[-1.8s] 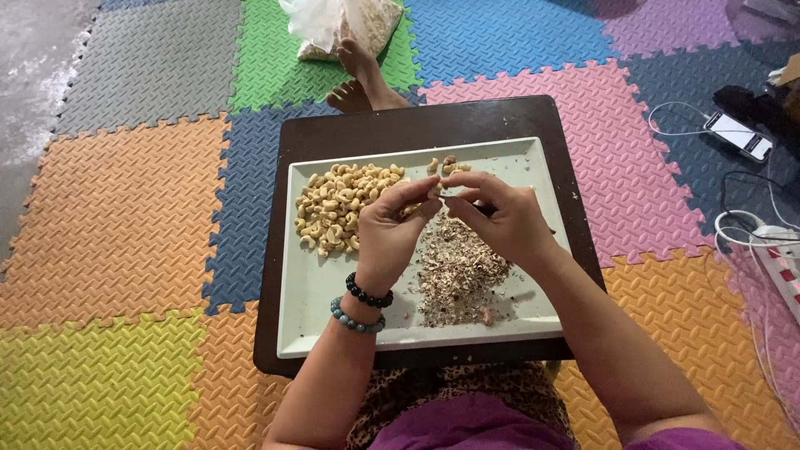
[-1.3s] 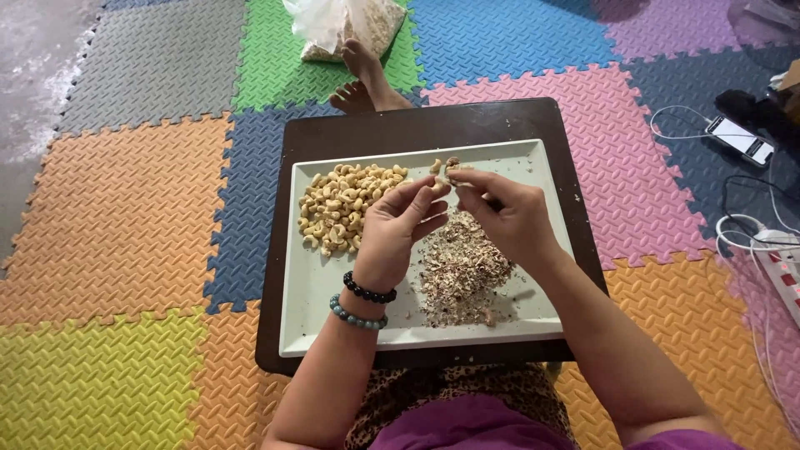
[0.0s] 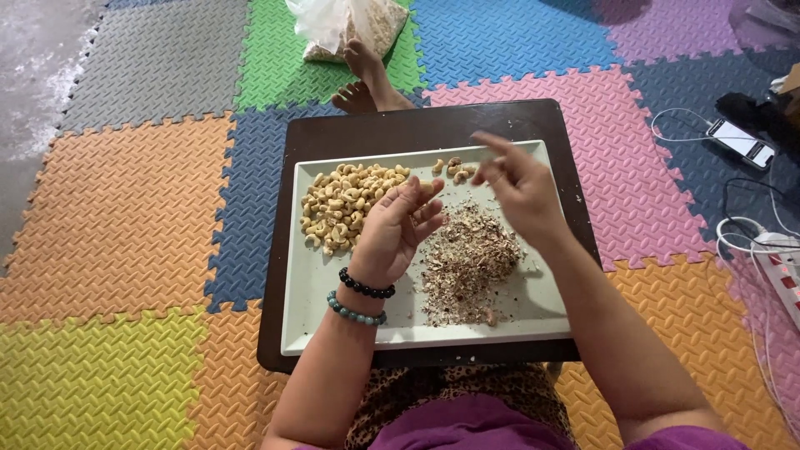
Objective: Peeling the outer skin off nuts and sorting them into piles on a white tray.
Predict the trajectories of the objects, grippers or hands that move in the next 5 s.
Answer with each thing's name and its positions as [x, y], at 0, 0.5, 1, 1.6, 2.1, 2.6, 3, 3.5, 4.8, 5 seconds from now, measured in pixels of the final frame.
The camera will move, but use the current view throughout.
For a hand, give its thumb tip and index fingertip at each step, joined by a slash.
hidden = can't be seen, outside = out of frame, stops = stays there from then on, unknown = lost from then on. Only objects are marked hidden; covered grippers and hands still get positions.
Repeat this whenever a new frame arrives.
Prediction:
small black-handled knife: [485, 200] [475, 196] [484, 196] [488, 202] [502, 175] [476, 188] [478, 200] stops
cashew nut: [470, 171] [470, 171] [470, 171] [470, 171] [472, 166] [438, 182] [435, 182] [436, 182] [439, 187] [440, 188]
left hand: [409, 178]/[421, 190] [412, 182]/[428, 190] [420, 185]/[434, 192] [417, 184]/[430, 193] [389, 192]/[374, 196] [433, 193]/[431, 174] [422, 187]/[426, 174] [430, 191]/[430, 168] [438, 194]/[434, 175] [440, 194]/[438, 174]
right hand: [485, 163]/[474, 133] [446, 192]/[439, 178] [455, 182]/[446, 169] [450, 189]/[440, 183] [474, 169]/[459, 143] [442, 194]/[453, 143] [450, 198]/[444, 173] stops

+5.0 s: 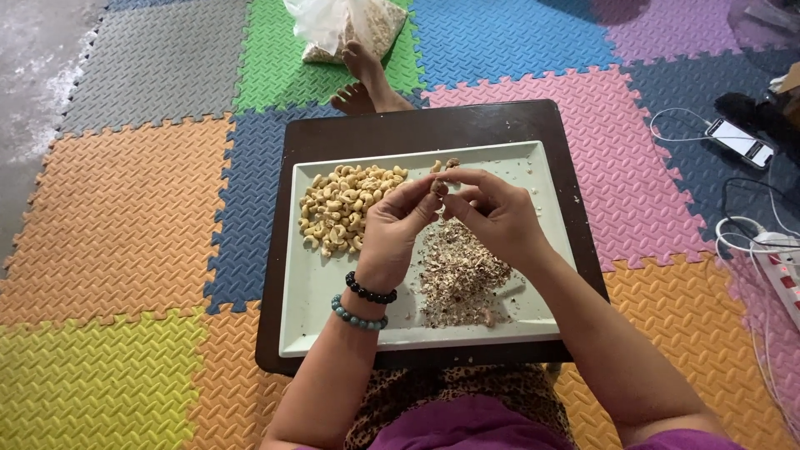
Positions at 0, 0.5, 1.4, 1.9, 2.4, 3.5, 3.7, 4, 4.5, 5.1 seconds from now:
small black-handled knife: [475, 202] [484, 203] [487, 196] [481, 201] [495, 203] [493, 180] [474, 181] [488, 192] [480, 202] [494, 207]
cashew nut: [456, 174] [456, 174] [456, 174] [456, 174] [456, 174] [456, 176] [438, 183] stops
left hand: [439, 195]/[437, 174] [439, 197]/[435, 180] [441, 198]/[439, 181] [441, 196]/[438, 176] [440, 198]/[438, 184] [391, 181]/[390, 168] [435, 192]/[436, 173] [429, 189]/[425, 172] [437, 198]/[434, 177] [435, 198]/[434, 187]
right hand: [443, 196]/[439, 170] [451, 192]/[442, 173] [457, 189]/[449, 173] [451, 196]/[445, 172] [457, 190]/[439, 179] [462, 178]/[455, 143] [443, 190]/[450, 139] [460, 182]/[449, 151] [451, 198]/[444, 168] [451, 194]/[442, 182]

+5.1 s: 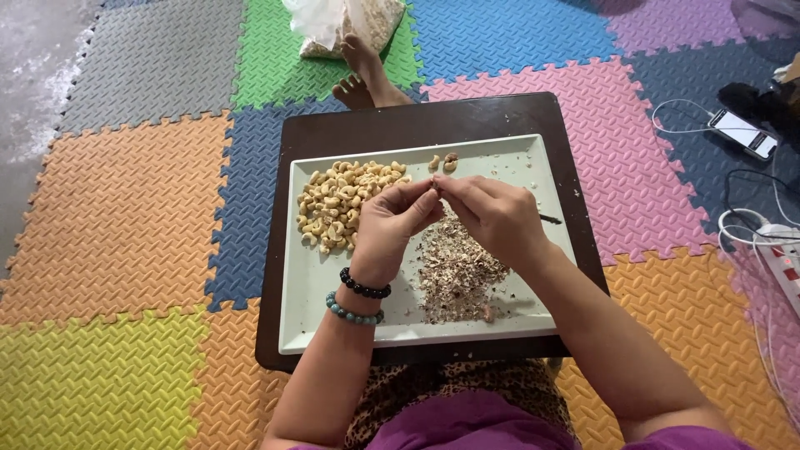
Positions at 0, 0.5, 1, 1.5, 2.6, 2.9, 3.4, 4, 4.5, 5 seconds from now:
left hand: [432, 196]/[431, 185] [432, 185]/[433, 169] [427, 194]/[428, 180] [430, 193]/[434, 185] [427, 190]/[430, 177] [431, 191]/[433, 180] [431, 191]/[433, 181] [428, 191]/[431, 181] stops
right hand: [447, 191]/[437, 180] [445, 192]/[438, 162] [442, 190]/[437, 166] [451, 185]/[437, 171] stops

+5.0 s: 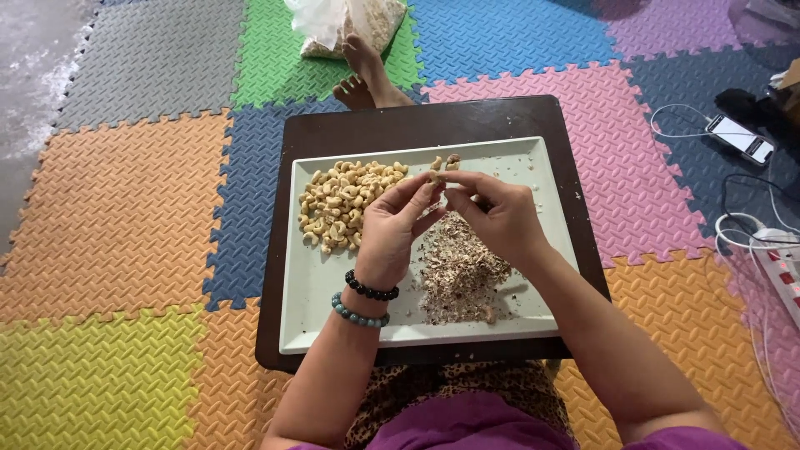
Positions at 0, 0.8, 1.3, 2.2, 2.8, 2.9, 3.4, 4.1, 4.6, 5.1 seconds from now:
left hand: [429, 186]/[429, 175] [418, 186]/[421, 173] [434, 198]/[426, 168] stops

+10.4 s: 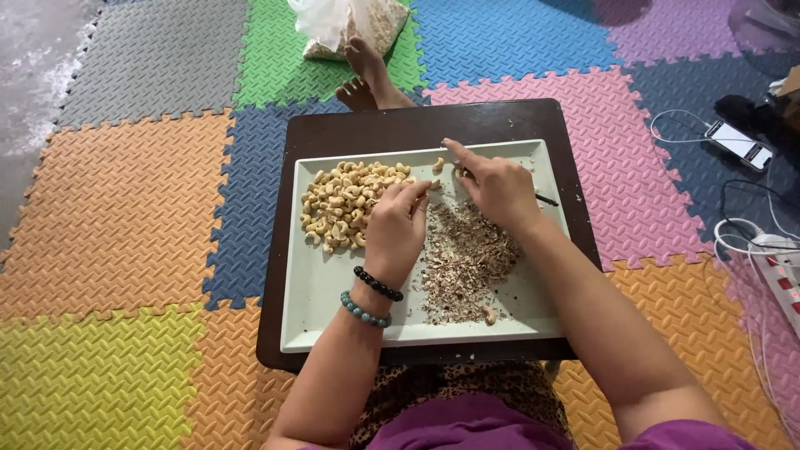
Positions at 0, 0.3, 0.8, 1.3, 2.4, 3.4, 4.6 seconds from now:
small black-handled knife: [498, 181] [481, 177] [485, 195] [481, 199] [491, 202] [481, 199] [485, 168]
cashew nut with brown skin: [458, 169] [447, 183] [436, 184] [439, 181] [439, 185] [440, 181] [405, 173]
left hand: [428, 198]/[432, 182] [436, 196]/[437, 176] [432, 190]/[431, 175] [434, 192]/[437, 173] [439, 194]/[439, 178] [432, 188]/[438, 177] [401, 177]/[405, 169]
right hand: [464, 180]/[449, 137] [448, 187]/[463, 128] [456, 191]/[447, 167] [454, 193]/[445, 167] [454, 193]/[443, 179] [453, 193]/[447, 173] [460, 164]/[458, 128]

